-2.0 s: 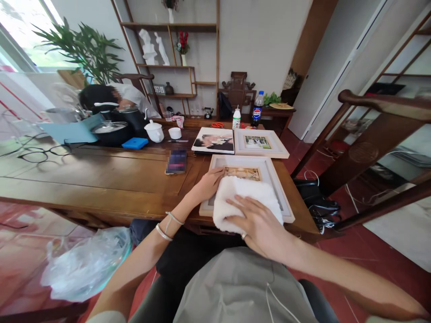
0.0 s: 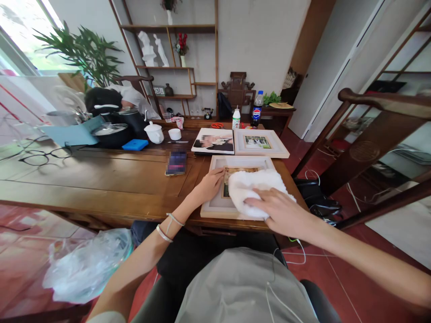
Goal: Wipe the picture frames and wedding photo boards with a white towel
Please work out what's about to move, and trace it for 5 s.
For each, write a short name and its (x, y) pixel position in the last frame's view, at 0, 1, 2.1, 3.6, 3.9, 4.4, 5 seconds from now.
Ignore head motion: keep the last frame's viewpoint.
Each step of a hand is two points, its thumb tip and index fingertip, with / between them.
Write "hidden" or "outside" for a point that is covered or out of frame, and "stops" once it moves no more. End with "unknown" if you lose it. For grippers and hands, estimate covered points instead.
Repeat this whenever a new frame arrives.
white fluffy towel: (259, 192) (262, 183) (249, 202) (240, 203) (284, 202) (272, 147) (272, 197)
right hand: (271, 209)/(246, 201) (269, 201)/(245, 194) (260, 224)/(232, 215) (224, 227)/(215, 220) (287, 227)/(258, 220) (278, 164)/(261, 154) (280, 221)/(252, 209)

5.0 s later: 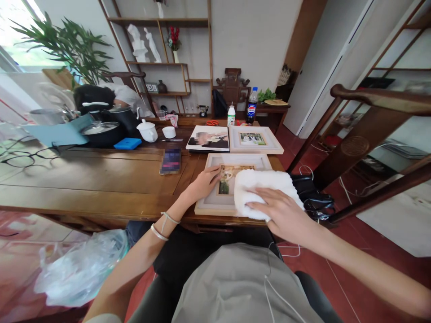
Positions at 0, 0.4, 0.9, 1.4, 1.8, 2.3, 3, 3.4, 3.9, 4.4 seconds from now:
white fluffy towel: (267, 192) (259, 155) (260, 194) (257, 162) (254, 188) (254, 167) (249, 163) (245, 183) (223, 156) (276, 149)
right hand: (274, 215)/(247, 205) (259, 167)/(244, 158) (270, 216)/(242, 205) (258, 178)/(241, 170) (263, 210)/(236, 203) (254, 183)/(237, 178) (249, 179)/(233, 174) (254, 185)/(233, 188) (230, 164)/(215, 162) (281, 159)/(266, 152)

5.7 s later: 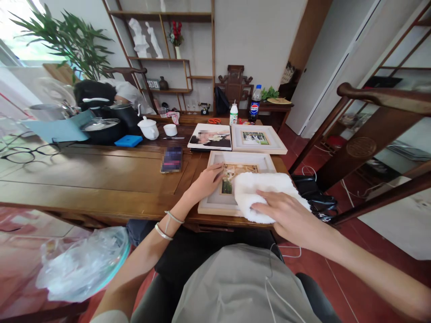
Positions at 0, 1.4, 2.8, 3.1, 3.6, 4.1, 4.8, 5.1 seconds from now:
white fluffy towel: (268, 195) (269, 172) (272, 164) (256, 196) (260, 165) (254, 150) (254, 156) (270, 168)
right hand: (282, 214)/(252, 208) (273, 188)/(254, 183) (273, 181)/(256, 170) (265, 218)/(238, 209) (260, 181)/(243, 175) (261, 168)/(244, 148) (261, 163)/(243, 162) (276, 179)/(253, 173)

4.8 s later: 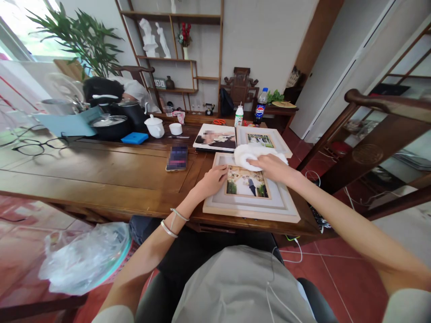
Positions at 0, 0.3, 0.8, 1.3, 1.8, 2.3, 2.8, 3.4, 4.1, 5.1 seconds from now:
white fluffy towel: (259, 158) (276, 170) (270, 172) (267, 187) (268, 167) (277, 191) (273, 163) (267, 208) (272, 172) (274, 173)
right hand: (266, 166)/(249, 163) (281, 182)/(259, 175) (276, 188)/(255, 180) (274, 202)/(251, 195) (275, 180)/(256, 170) (288, 209)/(260, 204) (273, 176)/(259, 166) (280, 230)/(255, 225) (271, 187)/(260, 187) (276, 191)/(261, 190)

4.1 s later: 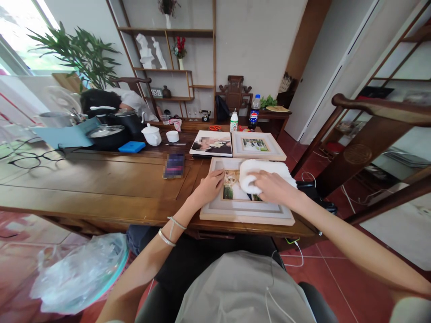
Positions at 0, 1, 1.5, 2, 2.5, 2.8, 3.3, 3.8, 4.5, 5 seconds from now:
white fluffy towel: (266, 176) (268, 177) (258, 191) (250, 171) (240, 211) (259, 207) (280, 173) (269, 170) (269, 169) (267, 193)
right hand: (265, 190)/(256, 191) (271, 194)/(256, 194) (257, 212)/(240, 203) (253, 184)/(238, 182) (222, 226)/(218, 223) (243, 225)/(235, 218) (292, 185)/(276, 181) (268, 182)/(256, 179) (268, 181)/(256, 175) (269, 211)/(249, 207)

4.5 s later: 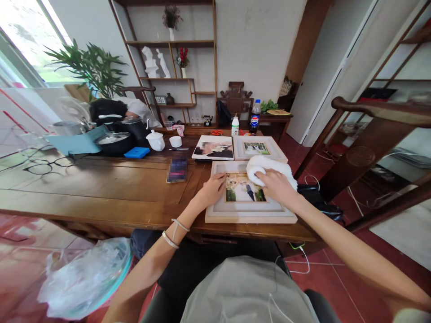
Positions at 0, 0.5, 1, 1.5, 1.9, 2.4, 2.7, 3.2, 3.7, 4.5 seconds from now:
white fluffy towel: (270, 172) (268, 196) (263, 170) (246, 206) (255, 180) (237, 167) (260, 167) (277, 164) (267, 195) (268, 200)
right hand: (269, 184)/(257, 178) (271, 214)/(251, 210) (261, 186)/(246, 178) (247, 226)/(230, 220) (248, 195)/(237, 189) (238, 178)/(228, 176) (262, 176)/(250, 174) (275, 171)/(264, 168) (269, 212)/(252, 207) (269, 217)/(252, 211)

